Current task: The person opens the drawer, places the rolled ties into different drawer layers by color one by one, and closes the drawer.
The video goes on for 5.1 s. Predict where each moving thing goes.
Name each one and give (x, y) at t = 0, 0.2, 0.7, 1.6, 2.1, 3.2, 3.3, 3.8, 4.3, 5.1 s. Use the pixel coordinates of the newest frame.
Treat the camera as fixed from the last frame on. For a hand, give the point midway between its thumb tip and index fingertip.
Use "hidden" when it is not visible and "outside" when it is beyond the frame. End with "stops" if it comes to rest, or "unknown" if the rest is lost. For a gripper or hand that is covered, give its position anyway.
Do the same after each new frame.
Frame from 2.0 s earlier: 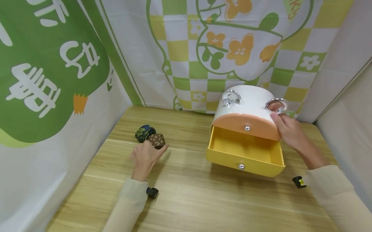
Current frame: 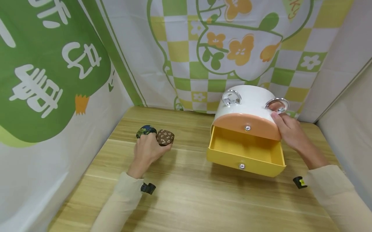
brown floral rolled tie: (165, 137) (169, 135) (182, 127) (216, 125) (232, 132) (242, 143) (243, 144) (242, 146) (233, 144) (233, 144)
left hand: (160, 144) (163, 142) (177, 134) (209, 132) (223, 138) (231, 147) (231, 148) (230, 148) (226, 141) (222, 169)

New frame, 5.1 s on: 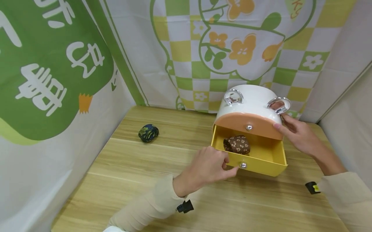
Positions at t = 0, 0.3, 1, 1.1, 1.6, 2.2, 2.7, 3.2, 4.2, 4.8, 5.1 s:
yellow drawer: (248, 153) (248, 153) (247, 153) (247, 153) (247, 153) (247, 151) (247, 148) (247, 146) (247, 142) stops
left hand: (224, 168) (226, 174) (232, 172) (233, 171) (233, 170) (232, 165) (232, 160) (232, 155) (233, 148) (233, 145) (233, 144)

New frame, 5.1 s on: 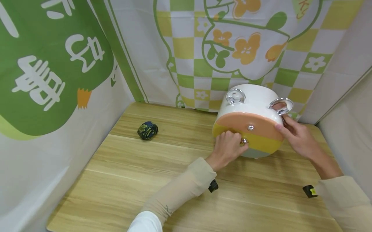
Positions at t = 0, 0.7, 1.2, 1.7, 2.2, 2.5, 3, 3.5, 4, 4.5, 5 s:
gray-green drawer: (248, 153) (245, 151) (245, 151) (245, 151) (245, 152) (244, 153) (244, 154) (243, 155) (242, 157) (242, 158) (242, 160)
left hand: (234, 144) (232, 155) (231, 154) (231, 154) (231, 156) (230, 158) (229, 160) (229, 164) (229, 167) (229, 171) (228, 175)

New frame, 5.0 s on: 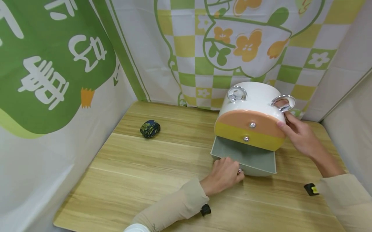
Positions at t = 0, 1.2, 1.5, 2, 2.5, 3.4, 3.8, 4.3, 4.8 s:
navy and green patterned rolled tie: (150, 129) (150, 129) (150, 129) (150, 129) (150, 129) (150, 129) (150, 129) (156, 130) (169, 132)
left hand: (230, 173) (194, 163) (168, 144) (140, 130) (144, 131) (144, 131) (143, 131) (149, 132) (162, 134)

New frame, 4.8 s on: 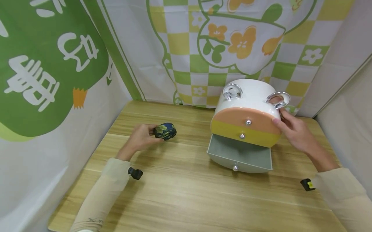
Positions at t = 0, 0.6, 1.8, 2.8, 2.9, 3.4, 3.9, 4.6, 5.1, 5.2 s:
navy and green patterned rolled tie: (165, 131) (184, 130) (220, 135) (231, 144) (231, 145) (233, 149) stops
left hand: (157, 133) (175, 131) (209, 137) (221, 146) (221, 146) (222, 150) (225, 152) (222, 150) (220, 148) (218, 152)

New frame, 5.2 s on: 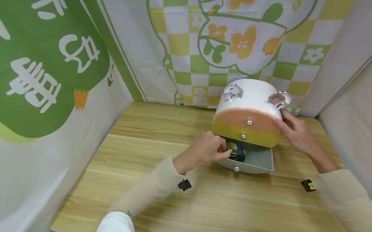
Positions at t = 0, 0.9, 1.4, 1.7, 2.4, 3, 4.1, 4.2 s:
left hand: (219, 152) (225, 176) (226, 174) (227, 172) (229, 171) (229, 168) (230, 159) (230, 159)

